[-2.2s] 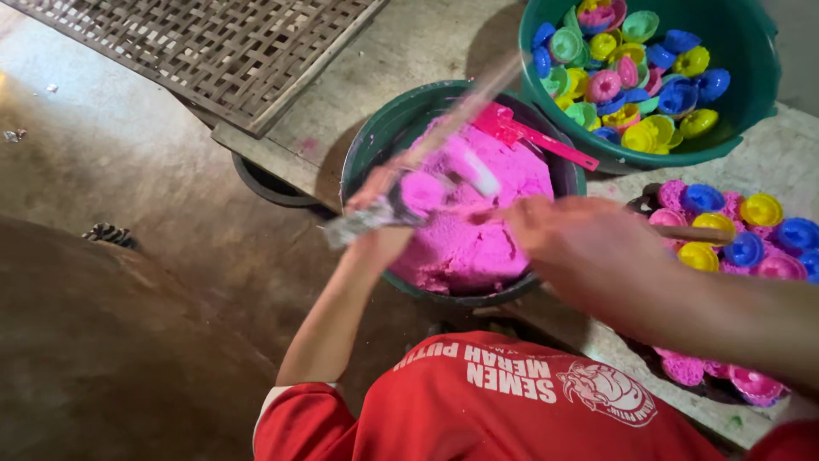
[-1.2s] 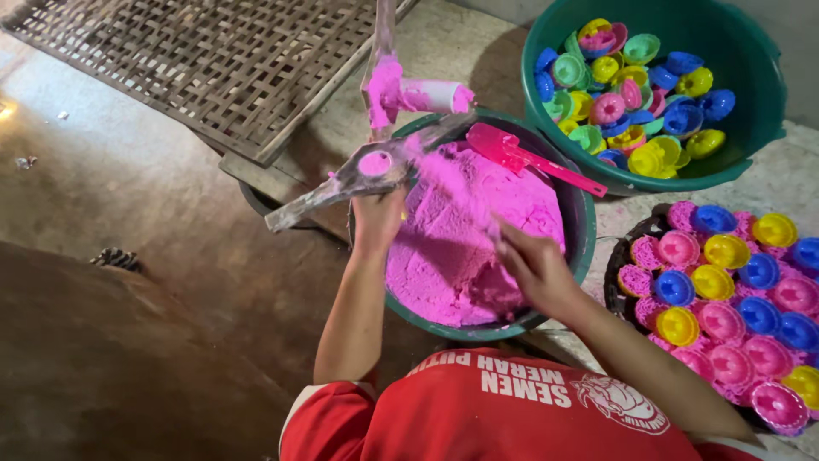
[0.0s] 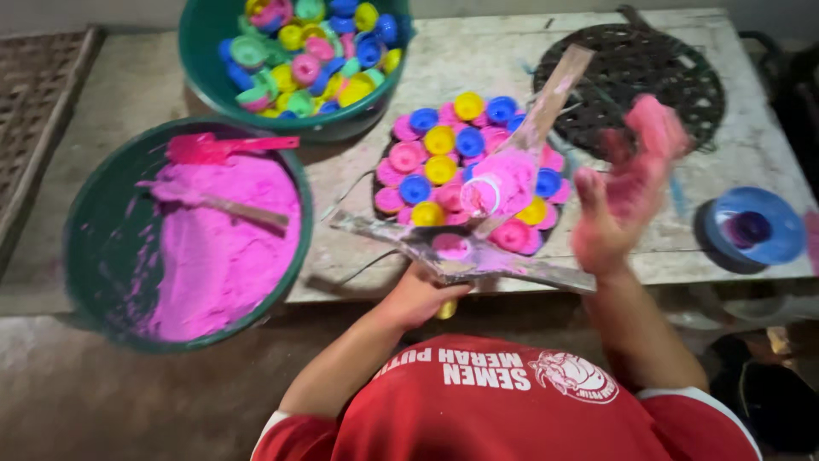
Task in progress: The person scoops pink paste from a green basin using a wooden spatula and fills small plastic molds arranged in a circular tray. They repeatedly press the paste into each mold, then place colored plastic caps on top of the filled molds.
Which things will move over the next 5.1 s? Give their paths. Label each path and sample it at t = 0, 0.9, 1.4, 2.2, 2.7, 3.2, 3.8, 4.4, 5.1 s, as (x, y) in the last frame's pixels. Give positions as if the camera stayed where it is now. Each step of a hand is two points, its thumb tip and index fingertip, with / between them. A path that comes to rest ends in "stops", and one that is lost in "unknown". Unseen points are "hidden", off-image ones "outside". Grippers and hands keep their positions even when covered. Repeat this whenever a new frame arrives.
wooden dough press with brass cylinder: (458, 243) (480, 233) (527, 250) (514, 182) (529, 174) (500, 179) (500, 176) (500, 166) (504, 168)
left hand: (467, 290)/(461, 257) (498, 264)/(480, 237) (522, 296)/(524, 255) (494, 200)/(497, 152) (431, 140)/(446, 116) (406, 137)/(422, 130) (410, 132)/(429, 124) (410, 115)/(430, 111) (441, 190)/(443, 175)
right hand: (583, 167)/(648, 98) (644, 312)/(643, 300) (641, 176)/(580, 122) (583, 204)/(544, 219) (585, 181)/(560, 224) (543, 189)/(530, 227) (545, 188)/(537, 226) (538, 180)/(532, 210) (540, 177)/(524, 197)

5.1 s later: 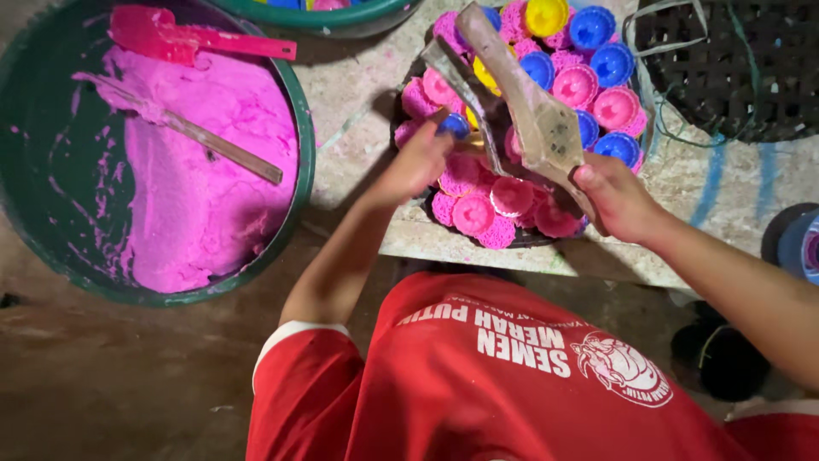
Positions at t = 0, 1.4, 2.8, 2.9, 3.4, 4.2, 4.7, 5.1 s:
wooden dough press with brass cylinder: (537, 134) (523, 110) (541, 93) (543, 89) (593, 95) (571, 81) (576, 87) (596, 83)
left hand: (451, 133)/(459, 109) (399, 37)/(424, 56) (461, 67)/(501, 106) (480, 96)/(502, 97) (531, 87)/(523, 48) outside/(491, 24) outside/(499, 26) (512, 102)/(520, 112)
right hand: (582, 169)/(553, 174) (565, 118)/(580, 161) (588, 108)/(594, 146) (593, 105)/(592, 142) (654, 104)/(622, 142) (611, 89)/(612, 119) (619, 91)/(624, 128) (646, 99)/(630, 147)

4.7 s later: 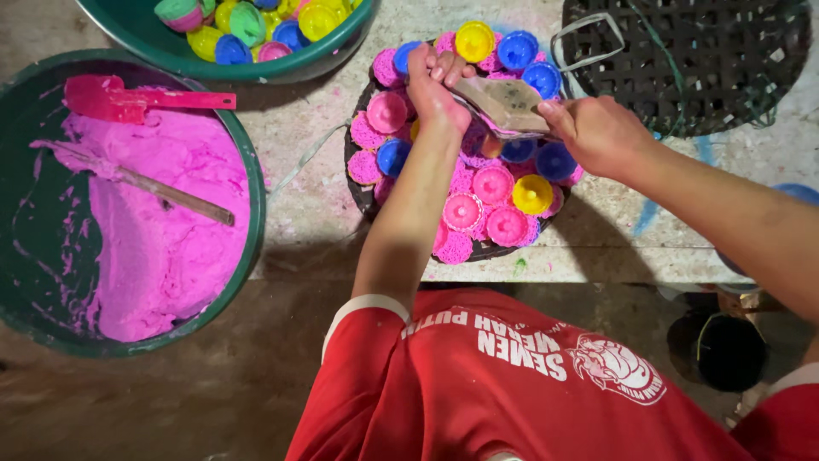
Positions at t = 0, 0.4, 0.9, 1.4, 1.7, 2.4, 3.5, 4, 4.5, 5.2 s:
wooden dough press with brass cylinder: (507, 106) (522, 101) (611, 116) (690, 120) (572, 151) outside (10, 325) outside outside outside
wooden spatula: (138, 181) (138, 181) (138, 181) (138, 181) (138, 181) (138, 181) (202, 97) (124, 123) (169, 166) (164, 147)
left hand: (421, 38)/(429, 62) (457, 126)/(470, 133) (471, 160)/(489, 138) (482, 152)/(504, 128) (517, 187)/(530, 134) outside/(249, 443) (68, 344)/(61, 335) (54, 334)/(47, 302) (47, 253)/(28, 231) (64, 242)/(55, 232)
right hand: (541, 106)/(557, 137) (567, 110)/(567, 154) (650, 161)/(592, 179) (722, 180)/(645, 189) (614, 214)/(606, 198) outside/(358, 418) (238, 116)/(226, 117) (169, 136)/(71, 122) (180, 171)/(111, 150) (182, 161)/(113, 138)

